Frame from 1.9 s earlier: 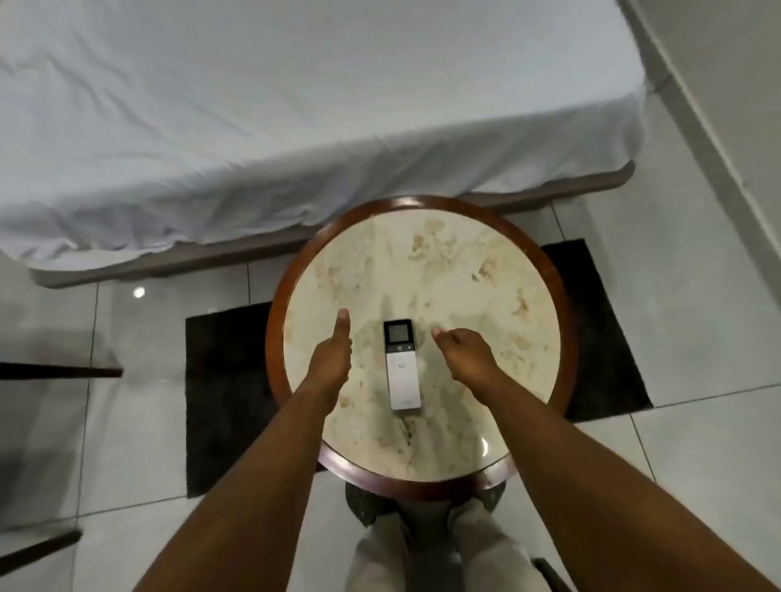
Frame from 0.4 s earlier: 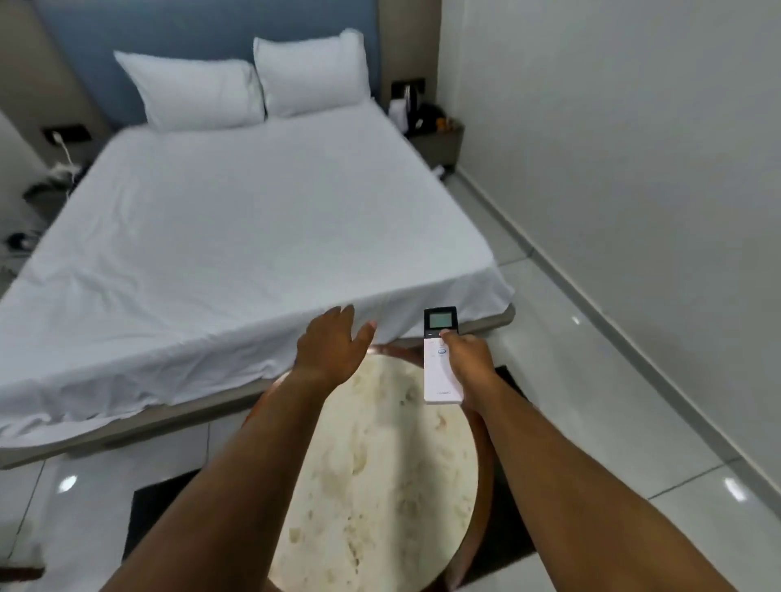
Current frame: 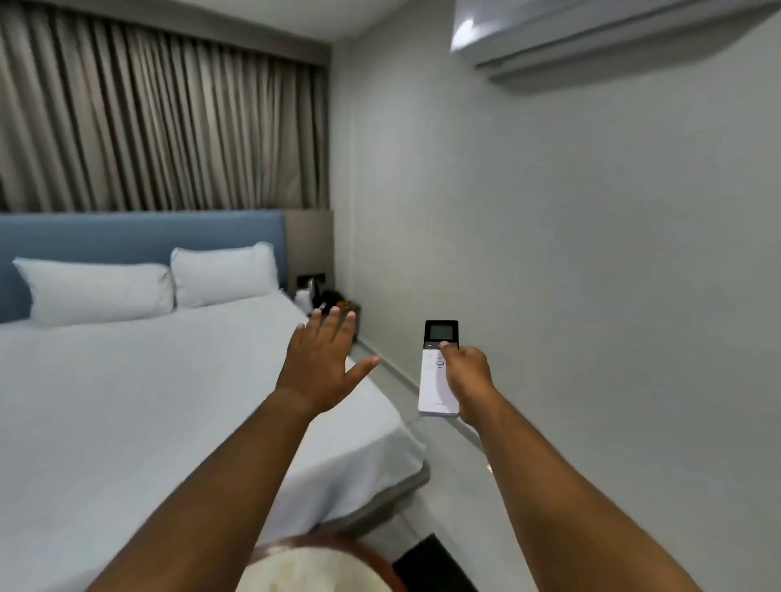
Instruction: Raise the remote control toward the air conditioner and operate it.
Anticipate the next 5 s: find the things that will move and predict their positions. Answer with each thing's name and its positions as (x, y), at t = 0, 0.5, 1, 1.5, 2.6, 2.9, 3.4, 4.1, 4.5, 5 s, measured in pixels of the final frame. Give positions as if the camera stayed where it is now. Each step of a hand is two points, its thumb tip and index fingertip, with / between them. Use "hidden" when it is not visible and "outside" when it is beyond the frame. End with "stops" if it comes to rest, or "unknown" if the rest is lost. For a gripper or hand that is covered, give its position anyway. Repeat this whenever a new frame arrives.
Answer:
white and black remote control: (439, 367) (550, 191) (599, 115) (588, 99) (611, 111) (602, 109) (592, 111) (588, 110) stops
left hand: (376, 348)/(349, 304) (447, 203)/(408, 135) (471, 114)/(420, 22) (463, 100)/(409, 4) (481, 105)/(429, 3) (477, 101)/(420, 2) (479, 97)/outside (470, 98)/(401, 1) (465, 101)/(399, 5) (459, 102)/(394, 6)
right hand: (448, 337)/(445, 352) (561, 163)/(551, 177) (612, 80)/(600, 98) (600, 61)/(590, 82) (618, 73)/(610, 91) (612, 68)/(604, 86) (607, 70)/(599, 85) (582, 100)/(585, 92) (576, 101)/(583, 86) (573, 106)/(582, 86)

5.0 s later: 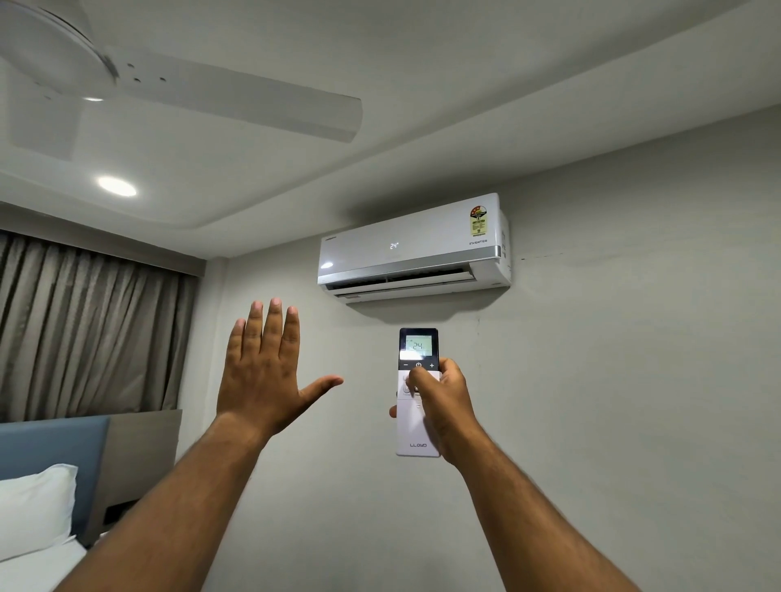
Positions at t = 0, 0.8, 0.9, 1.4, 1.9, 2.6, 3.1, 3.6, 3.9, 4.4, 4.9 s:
left hand: (336, 377)/(286, 311) (330, 380)/(282, 314) (330, 380)/(282, 314) (332, 379)/(284, 313) (331, 378)/(283, 311) (333, 381)/(287, 315) (336, 386)/(291, 318) stops

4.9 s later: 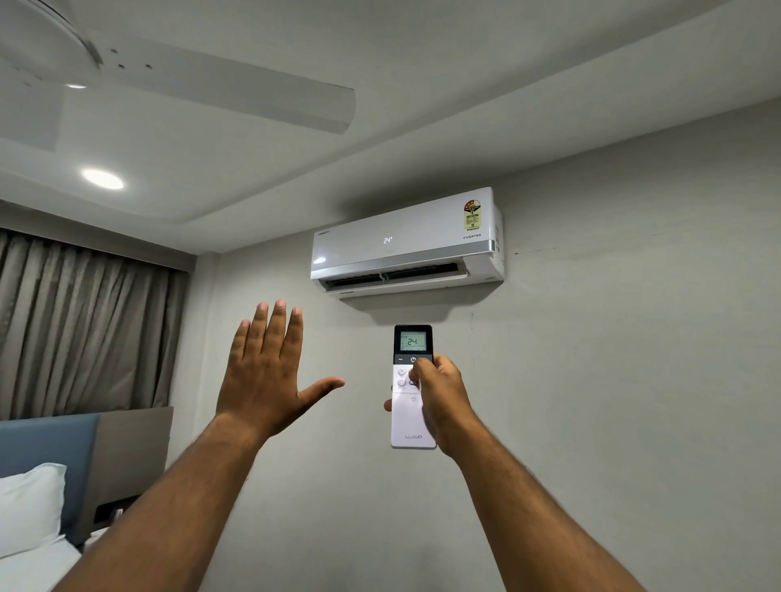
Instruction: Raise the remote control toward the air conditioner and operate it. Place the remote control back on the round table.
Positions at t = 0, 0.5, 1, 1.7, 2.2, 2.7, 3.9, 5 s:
white and black remote control: (414, 386) (416, 384) (414, 385) (414, 385) (406, 384) (342, 394) outside hidden
left hand: (338, 379)/(291, 311) (338, 379)/(291, 313) (336, 379)/(290, 313) (335, 381)/(291, 314) (330, 380)/(281, 316) (276, 358)/(280, 375) outside unknown
right hand: (413, 375)/(408, 367) (415, 374)/(410, 365) (414, 373)/(409, 367) (416, 374)/(409, 367) (407, 376)/(402, 365) (343, 388)/(339, 380) outside unknown

